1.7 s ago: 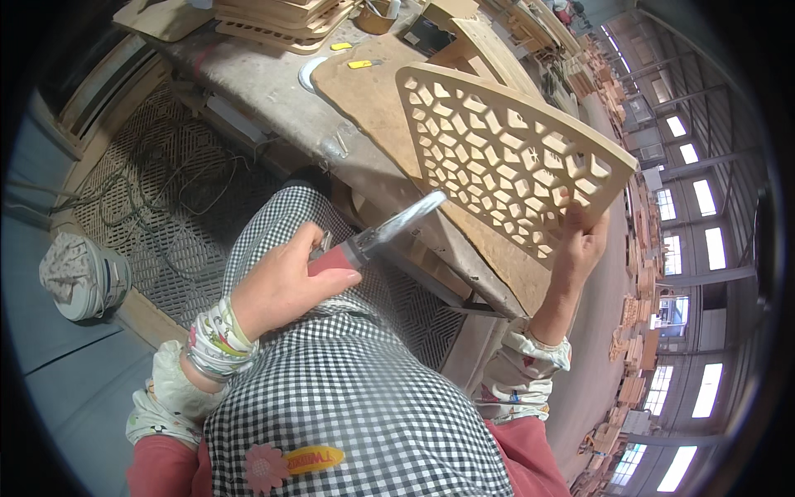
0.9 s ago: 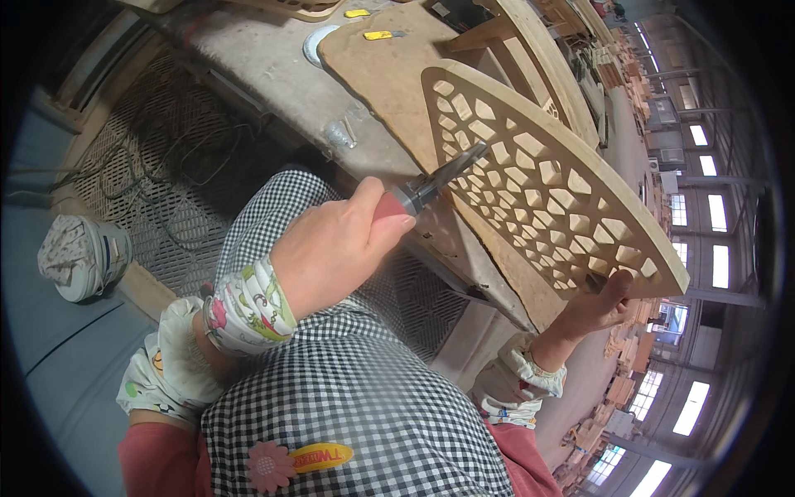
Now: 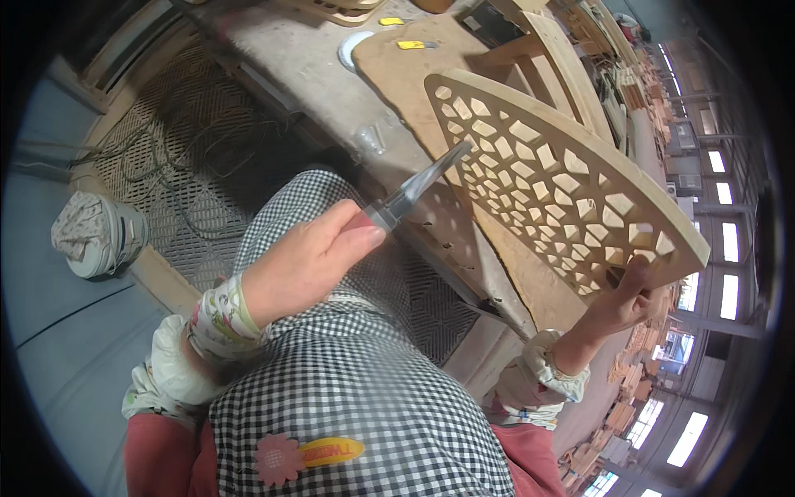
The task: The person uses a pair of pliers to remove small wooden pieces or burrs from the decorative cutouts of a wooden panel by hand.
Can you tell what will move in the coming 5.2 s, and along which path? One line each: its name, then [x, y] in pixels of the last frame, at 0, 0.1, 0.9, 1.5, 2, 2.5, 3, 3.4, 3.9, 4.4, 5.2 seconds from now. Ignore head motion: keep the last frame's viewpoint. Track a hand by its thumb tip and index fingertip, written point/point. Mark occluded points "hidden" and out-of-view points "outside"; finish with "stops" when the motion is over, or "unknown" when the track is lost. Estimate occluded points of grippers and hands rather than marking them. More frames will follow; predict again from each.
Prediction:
perforated wooden panel: [549, 186] [539, 171] [412, 97] [408, 90] [410, 89] [419, 93] [424, 93] [418, 95] [430, 106] [431, 106] [549, 189]
red-handled pointed tool: [383, 216] [360, 202] [319, 190] [330, 179] [315, 211] [306, 183] [319, 155] [316, 169] [335, 192] [353, 161] [317, 227]
left hand: [374, 229]/[362, 243] [350, 212]/[344, 234] [313, 177]/[323, 213] [326, 164]/[335, 204] [311, 196]/[317, 231] [302, 167]/[308, 206] [322, 152]/[313, 178] [317, 149]/[319, 185] [324, 198]/[323, 221] [359, 178]/[350, 172] [315, 246]/[298, 240]
right hand: [645, 253]/[632, 250] [633, 208]/[635, 200] [440, 48]/[486, 46] [437, 33]/[477, 30] [441, 25]/[478, 28] [444, 18]/[489, 22] [451, 28]/[489, 22] [446, 38]/[493, 33] [469, 36]/[511, 45] [453, 52]/[508, 84] [643, 238]/[642, 223]

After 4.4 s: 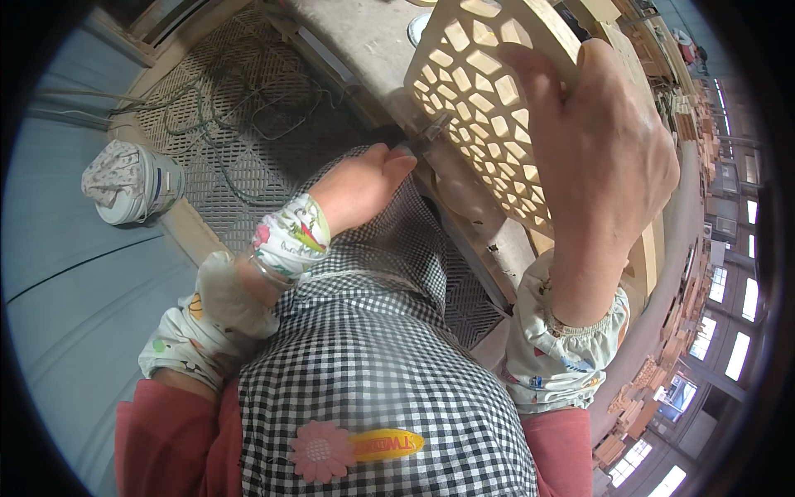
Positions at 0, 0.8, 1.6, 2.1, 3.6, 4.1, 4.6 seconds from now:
perforated wooden panel: [497, 112] [598, 215] [564, 235] [548, 237] [546, 247] [543, 245] [552, 240]
red-handled pointed tool: [404, 149] [357, 210] [422, 205] [445, 186] [477, 223] [465, 217] [424, 231]
left hand: [408, 167]/[399, 159] [352, 230]/[336, 220] [410, 230]/[384, 195] [433, 215]/[404, 185] [472, 230]/[437, 249] [459, 221]/[431, 242] [411, 242]/[386, 263]
right hand: [528, 56]/[582, 104] [678, 288]/[680, 270] [619, 361]/[614, 324] [594, 360]/[583, 329] [583, 358]/[577, 338] [584, 344]/[579, 336] [594, 368]/[585, 333]

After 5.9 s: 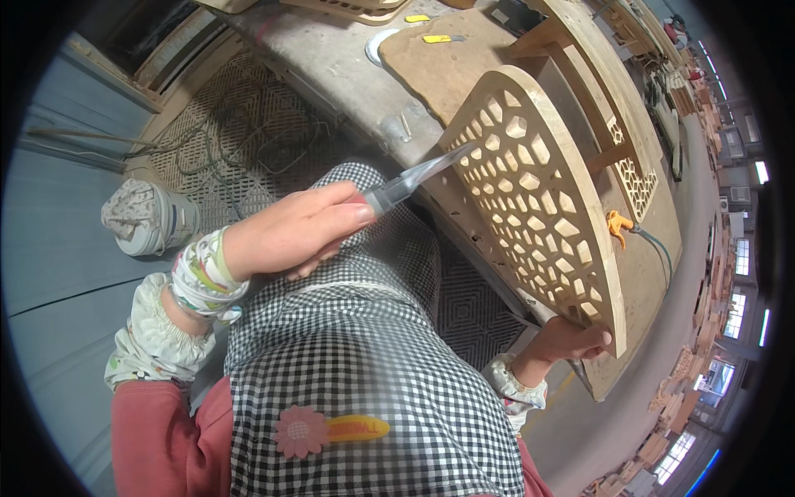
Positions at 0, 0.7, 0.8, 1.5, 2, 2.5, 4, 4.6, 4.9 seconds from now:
perforated wooden panel: [530, 205] [522, 210] [523, 208] [534, 203] [530, 209] [529, 207] [547, 152] [469, 124] [422, 112]
red-handled pointed tool: [378, 200] [412, 188] [408, 190] [407, 188] [382, 209] [421, 199] [390, 193] [381, 203] [361, 202]
left hand: [365, 206]/[349, 229] [406, 192]/[390, 217] [400, 194]/[384, 219] [397, 193]/[380, 218] [373, 217]/[358, 240] [409, 216]/[388, 214] [379, 205]/[370, 204] [371, 211]/[366, 210] [354, 208]/[358, 226]
right hand: [612, 340]/[598, 305] [601, 346]/[593, 315] [598, 349]/[592, 314] [611, 343]/[601, 305] [589, 294]/[608, 311] [613, 351]/[592, 311] [675, 164]/[676, 136] [523, 69]/[525, 35] [381, 51]/[404, 51]

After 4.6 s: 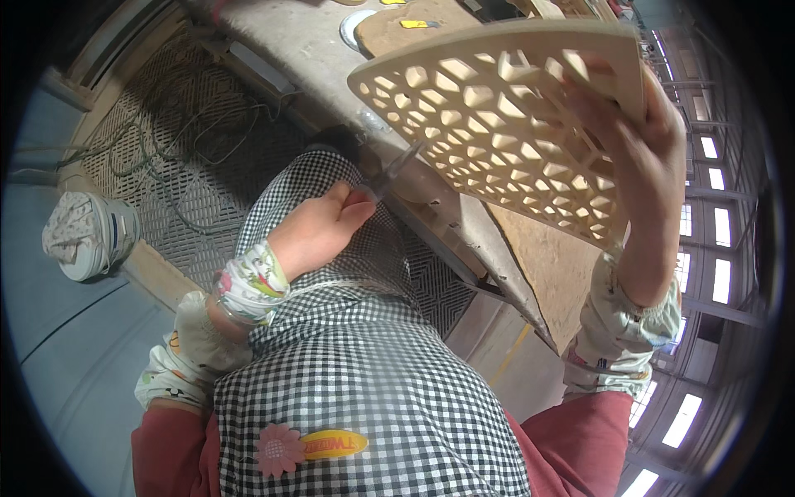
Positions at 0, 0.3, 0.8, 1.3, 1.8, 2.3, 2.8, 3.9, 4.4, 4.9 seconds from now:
perforated wooden panel: [512, 132] [471, 114] [457, 96] [460, 100] [465, 101] [475, 102] [482, 102] [471, 100] [463, 93] [471, 96]
red-handled pointed tool: [370, 193] [353, 194] [378, 180] [367, 194] [372, 188] [374, 158] [379, 143] [347, 158] [344, 156] [334, 176]
left hand: [364, 203]/[351, 200] [348, 202]/[349, 219] [374, 183]/[372, 207] [372, 176]/[369, 212] [379, 165]/[374, 199] [366, 176]/[346, 175] [378, 158]/[358, 156] [339, 165]/[332, 190] [348, 134]/[347, 170] [331, 176]/[324, 203]
right hand: [577, 98]/[573, 62] [433, 42]/[456, 48] [465, 36]/[463, 16] [460, 38]/[470, 16] [469, 32]/[476, 15] [482, 19]/[481, 12] [491, 7]/[495, 7] [488, 3]/[483, 13] [482, 11]/[477, 7] [491, 17]/[487, 14]

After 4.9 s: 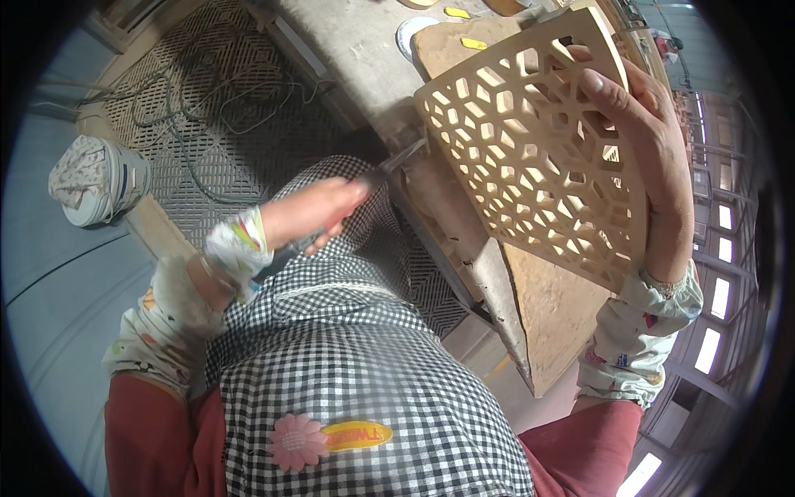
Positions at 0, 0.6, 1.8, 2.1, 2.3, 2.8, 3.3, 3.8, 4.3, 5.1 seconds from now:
perforated wooden panel: [534, 149] [552, 175] [550, 176] [556, 180] [561, 185] [552, 178] [555, 179] [553, 179] [549, 172] [529, 94]
red-handled pointed tool: [365, 186] [437, 186] [426, 210] [435, 193] [434, 197] [432, 195] [432, 203] [421, 199] [454, 219] [460, 181]
left hand: [362, 187]/[350, 213] [428, 210]/[404, 199] [417, 222]/[394, 220] [436, 212]/[407, 203] [435, 208]/[410, 210] [434, 203]/[416, 218] [427, 223]/[401, 210] [414, 223]/[390, 208] [446, 246]/[427, 219] [460, 190]/[433, 210]
right hand: [581, 77]/[567, 63] [574, 77]/[557, 90] [584, 66]/[574, 86] [558, 71]/[549, 82] [556, 69]/[550, 78] [549, 64]/[542, 71] [556, 65]/[548, 71] [575, 69]/[563, 67] [538, 60]/[543, 84] [521, 18]/[528, 23]

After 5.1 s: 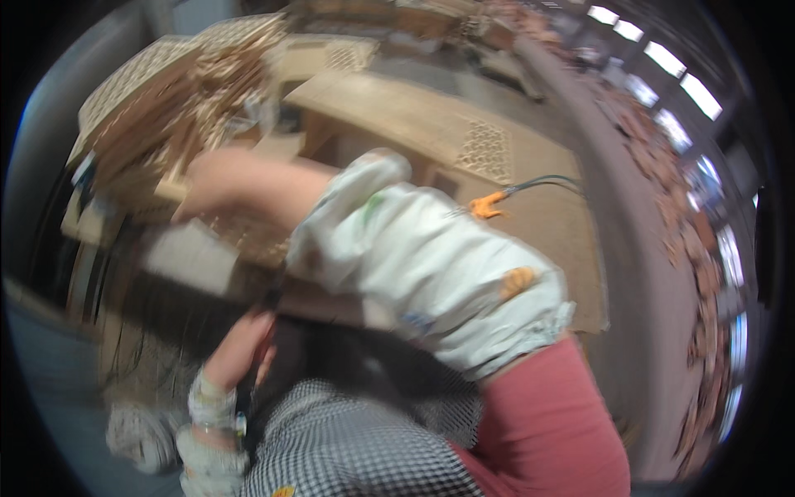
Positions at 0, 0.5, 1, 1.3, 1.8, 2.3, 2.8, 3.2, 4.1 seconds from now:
perforated wooden panel: [242, 231] [273, 248] [265, 241] [252, 259] [248, 255] [247, 258] [227, 284] [232, 266] [260, 263]
red-handled pointed tool: [268, 308] [290, 343] [271, 355] [270, 334] [277, 314] [263, 351] [252, 340] [265, 334] [272, 339]
left hand: [267, 315]/[273, 335] [293, 354]/[293, 360] [271, 371]/[260, 355] [273, 352]/[257, 333] [277, 336]/[263, 322] [267, 371]/[247, 349] [258, 357]/[247, 337] [266, 350]/[273, 345] [267, 349]/[280, 354]
right hand: [182, 224]/[206, 199] [195, 220]/[231, 203] [314, 225]/[344, 209] [302, 279]/[349, 283] [299, 280]/[339, 280] [302, 271]/[348, 281] [280, 310]/[318, 311] [285, 299]/[328, 302] [312, 287]/[351, 297]

